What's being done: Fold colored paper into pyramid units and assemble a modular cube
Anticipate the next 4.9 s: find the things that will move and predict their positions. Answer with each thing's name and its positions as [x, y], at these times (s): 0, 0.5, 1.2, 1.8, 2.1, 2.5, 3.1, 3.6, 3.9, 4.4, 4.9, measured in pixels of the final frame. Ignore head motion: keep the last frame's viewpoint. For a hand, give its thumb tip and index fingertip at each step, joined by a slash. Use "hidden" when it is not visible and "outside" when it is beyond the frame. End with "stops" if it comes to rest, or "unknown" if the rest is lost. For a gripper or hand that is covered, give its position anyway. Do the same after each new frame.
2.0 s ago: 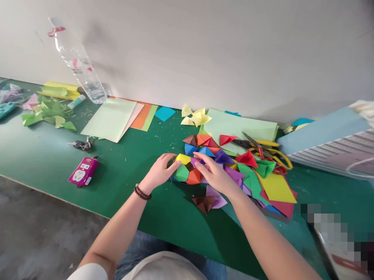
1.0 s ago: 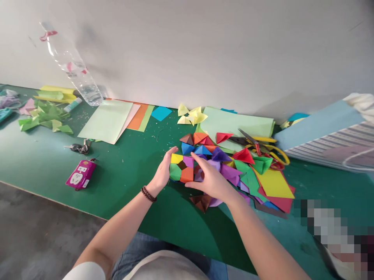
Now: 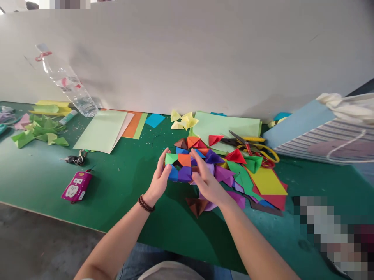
multicolored modular origami cube: [179, 167] [182, 168] [183, 171] [186, 168] [190, 168] [188, 170] [186, 170] [188, 169] [185, 166] stops
left hand: [169, 164]/[168, 149] [168, 162]/[171, 150] [174, 164]/[171, 150] [176, 159]/[178, 154] [193, 182]/[184, 153] [190, 175]/[188, 163] [185, 171]/[185, 163] [181, 170]/[184, 160] [185, 174]/[187, 168] [185, 172]/[187, 176] [186, 172]/[186, 179]
right hand: [188, 173]/[189, 151] [183, 181]/[188, 153] [191, 165]/[187, 153] [198, 161]/[189, 156] [205, 157]/[193, 155] [201, 160]/[190, 158] [197, 162]/[188, 159] [193, 165]/[190, 154] [192, 163]/[190, 152] [192, 163]/[189, 151] [191, 162]/[186, 153]

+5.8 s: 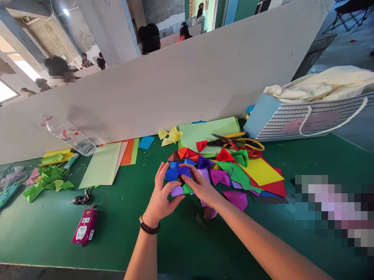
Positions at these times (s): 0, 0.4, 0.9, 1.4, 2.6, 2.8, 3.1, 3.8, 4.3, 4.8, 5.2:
multicolored modular origami cube: [179, 180] [180, 180] [179, 181] [175, 187] [176, 207] [175, 208] [176, 207] [175, 208] [176, 206] [179, 204] [179, 204]
left hand: [182, 195]/[182, 185] [183, 195]/[183, 184] [181, 193]/[179, 176] [162, 175]/[170, 175] [169, 208]/[169, 199] [169, 210]/[169, 202] [169, 210]/[169, 202] [170, 211]/[169, 203] [171, 210]/[172, 204] [167, 208]/[167, 201] [193, 232]/[167, 193]
right hand: [182, 174]/[179, 168] [181, 175]/[179, 168] [188, 168]/[178, 167] [177, 179]/[176, 177] [175, 203]/[177, 202] [174, 206]/[176, 206] [174, 205]/[175, 201] [171, 202]/[173, 201] [173, 203]/[174, 199] [183, 186]/[182, 184] [187, 195]/[181, 184]

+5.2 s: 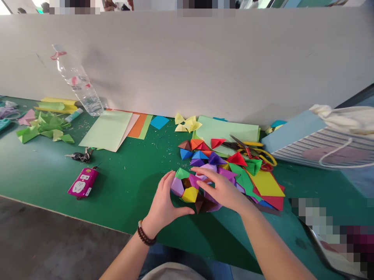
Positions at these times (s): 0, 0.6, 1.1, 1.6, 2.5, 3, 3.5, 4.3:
multicolored modular origami cube: [185, 186] [188, 187] [188, 188] [190, 189] [189, 187] [192, 187] [193, 186] [196, 185]
left hand: [194, 213]/[176, 173] [179, 196]/[188, 172] [188, 206]/[192, 172] [179, 187]/[185, 173] [183, 197]/[180, 175] [180, 198]/[181, 181] [184, 195]/[182, 183] [195, 199]/[193, 179]
right hand: [197, 180]/[191, 169] [197, 187]/[193, 191] [194, 188]/[200, 195] [197, 200]/[195, 185] [203, 202]/[198, 189] [199, 203]/[196, 192] [204, 201]/[197, 187] [208, 194]/[201, 183]

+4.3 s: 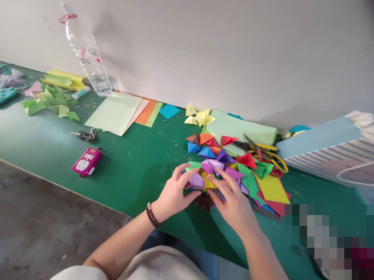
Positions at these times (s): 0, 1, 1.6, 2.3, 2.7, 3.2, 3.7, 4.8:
multicolored modular origami cube: [200, 178] [202, 177] [203, 177] [200, 181] [200, 180] [201, 182] [200, 178] [193, 184]
left hand: [197, 192]/[199, 172] [204, 189]/[191, 163] [204, 201]/[203, 163] [199, 205]/[204, 169] [199, 204]/[200, 163] [199, 206]/[198, 167] [190, 197]/[190, 164] [189, 195]/[193, 173]
right hand: [211, 189]/[205, 177] [214, 183]/[210, 173] [217, 180]/[211, 170] [213, 181]/[207, 172] [212, 188]/[209, 171] [206, 190]/[206, 172] [214, 192]/[226, 170] [202, 193]/[195, 182]

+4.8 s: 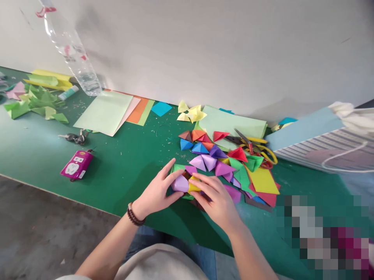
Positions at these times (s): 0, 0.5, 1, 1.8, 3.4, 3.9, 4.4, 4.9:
multicolored modular origami cube: [185, 182] [185, 181] [182, 182] [168, 123] [168, 119] [168, 118] [172, 117] [172, 117]
left hand: [181, 193]/[185, 171] [181, 194]/[185, 181] [177, 193]/[172, 167] [150, 111]/[159, 113] [154, 115]/[158, 114] [161, 117]/[162, 114] unknown
right hand: [194, 190]/[187, 180] [193, 193]/[188, 183] [192, 178]/[189, 166] [182, 117]/[180, 111] [179, 120]/[177, 109] [178, 121]/[172, 111] [204, 121]/[198, 110] [235, 171]/[226, 174]

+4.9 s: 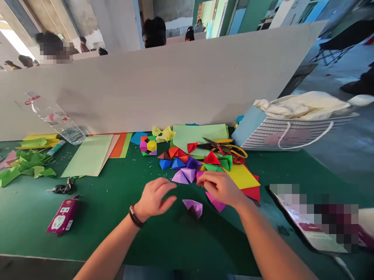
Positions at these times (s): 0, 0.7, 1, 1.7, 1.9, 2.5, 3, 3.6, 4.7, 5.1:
brown folded paper unit: [192, 214] [177, 194] [172, 186] [175, 191] [173, 188] [171, 186] [174, 188] [172, 190] [179, 189] [174, 191]
lavender folded paper unit: [194, 207] [204, 176] [189, 182] [185, 189] [186, 187] [182, 191] [184, 187] [181, 191] [184, 193] [181, 193]
left hand: [173, 195]/[176, 186] [171, 193]/[172, 197] [170, 185]/[165, 184] [182, 193]/[181, 188] [178, 190]/[177, 184] [176, 189]/[174, 185] [182, 191]/[179, 185] [177, 189]/[178, 187] [181, 193]/[179, 188] [181, 193]/[178, 191]
right hand: [205, 181]/[199, 185] [205, 177]/[201, 173] [187, 182]/[185, 180] [186, 189]/[183, 181] [188, 189]/[183, 181] [181, 190]/[184, 185] [184, 188]/[184, 184] [184, 191]/[184, 187] [186, 191]/[185, 192] [185, 191]/[188, 194]

